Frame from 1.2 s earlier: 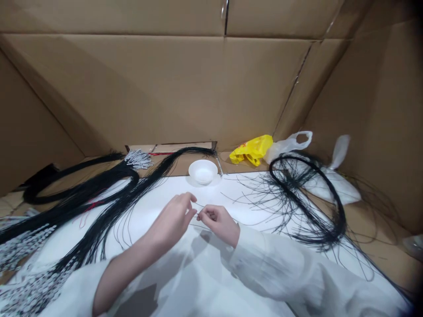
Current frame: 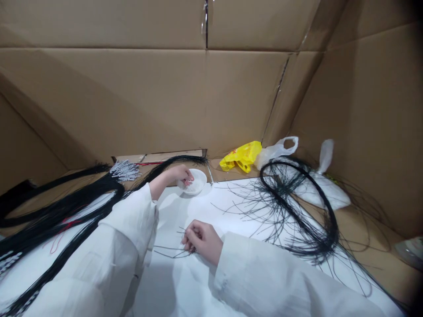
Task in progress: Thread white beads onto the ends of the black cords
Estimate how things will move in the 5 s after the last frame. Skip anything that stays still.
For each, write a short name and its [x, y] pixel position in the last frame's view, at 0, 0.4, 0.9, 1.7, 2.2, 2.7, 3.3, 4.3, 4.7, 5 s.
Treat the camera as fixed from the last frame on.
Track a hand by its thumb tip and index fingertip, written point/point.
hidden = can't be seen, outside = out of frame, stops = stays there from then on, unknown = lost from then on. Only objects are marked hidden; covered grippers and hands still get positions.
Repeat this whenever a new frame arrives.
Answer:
small bunch of black cords: [186, 247] [185, 248] [185, 248] [183, 251] [184, 251] [182, 251] [179, 257] stops
left hand: [194, 178]/[192, 181] [191, 177]/[192, 177] [193, 173]/[191, 176] [190, 178]/[189, 180] [190, 214]/[191, 214] [198, 187]/[196, 186] [190, 181]/[193, 181] [190, 178]/[186, 180] [173, 205]/[175, 207] [176, 204]/[175, 207]
right hand: [185, 230]/[186, 239] [184, 231]/[187, 239] [183, 231]/[186, 239] [182, 235]/[185, 240] [182, 236]/[185, 242] [183, 235]/[184, 242] [182, 247]/[180, 254] [181, 245]/[180, 252] [182, 248]/[180, 255] [183, 249]/[181, 255]

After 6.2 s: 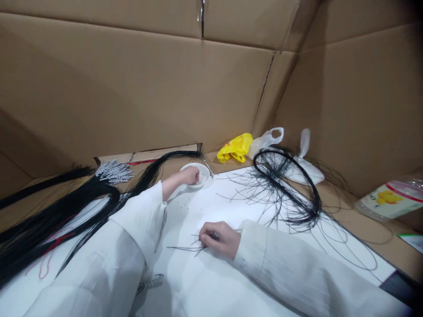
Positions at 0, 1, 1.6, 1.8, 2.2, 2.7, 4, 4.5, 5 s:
small bunch of black cords: [200, 246] [203, 239] [202, 240] [202, 241] [201, 241] [201, 242] [202, 238] [201, 237] [202, 245]
left hand: [201, 182]/[198, 181] [191, 173]/[190, 173] [175, 214]/[176, 219] [176, 214]/[179, 217] [165, 212]/[172, 211] [172, 212]/[181, 204] [175, 216]/[176, 220] [174, 214]/[173, 219] [194, 253]/[194, 254]
right hand: [202, 238]/[202, 244] [205, 228]/[202, 234] [203, 231]/[202, 237] [203, 231]/[203, 238] [203, 229]/[203, 236] [199, 229]/[202, 234] [202, 225]/[203, 225] [203, 225]/[201, 226] [201, 238]/[198, 234]

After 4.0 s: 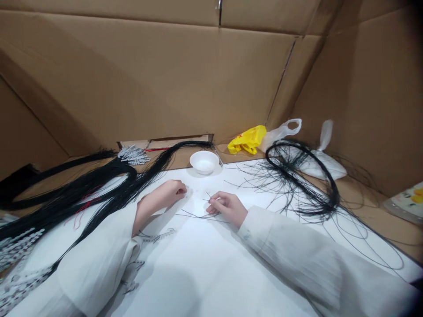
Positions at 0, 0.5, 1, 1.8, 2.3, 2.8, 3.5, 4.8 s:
small bunch of black cords: [208, 214] [207, 213] [207, 217] [198, 234] [197, 235] [200, 237] [199, 233] [187, 205]
left hand: [184, 195]/[185, 199] [183, 192]/[182, 196] [199, 217]/[199, 218] [198, 223]/[197, 227] [198, 226]/[196, 232] [198, 229]/[199, 233] [196, 226]/[199, 225] [186, 201]/[186, 199]
right hand: [208, 200]/[210, 204] [209, 202]/[207, 204] [207, 210]/[204, 208] [199, 230]/[197, 239] [198, 230]/[200, 234] [201, 230]/[203, 232] [202, 227]/[202, 230] [187, 200]/[187, 203]

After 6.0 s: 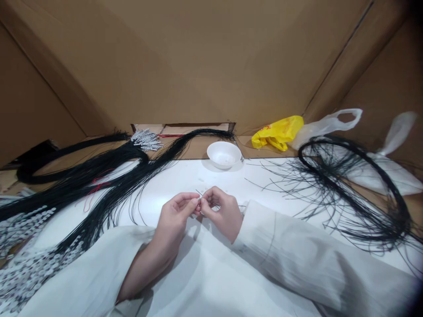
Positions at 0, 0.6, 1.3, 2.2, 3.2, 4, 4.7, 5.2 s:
left hand: [202, 200]/[201, 198] [200, 201]/[200, 198] [201, 200]/[201, 198] [203, 202]/[202, 201] [200, 206]/[202, 205] stops

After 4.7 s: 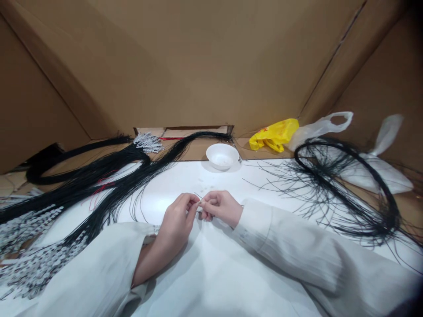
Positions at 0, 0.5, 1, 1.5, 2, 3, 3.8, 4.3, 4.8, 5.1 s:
right hand: [196, 204]/[201, 207] [200, 206]/[206, 206] [203, 206]/[207, 207] [204, 201]/[207, 205] [205, 201]/[207, 205] [205, 204]/[207, 208] [202, 202]/[208, 206] [207, 200]/[203, 202] [210, 203]/[205, 204] [209, 203]/[205, 204]

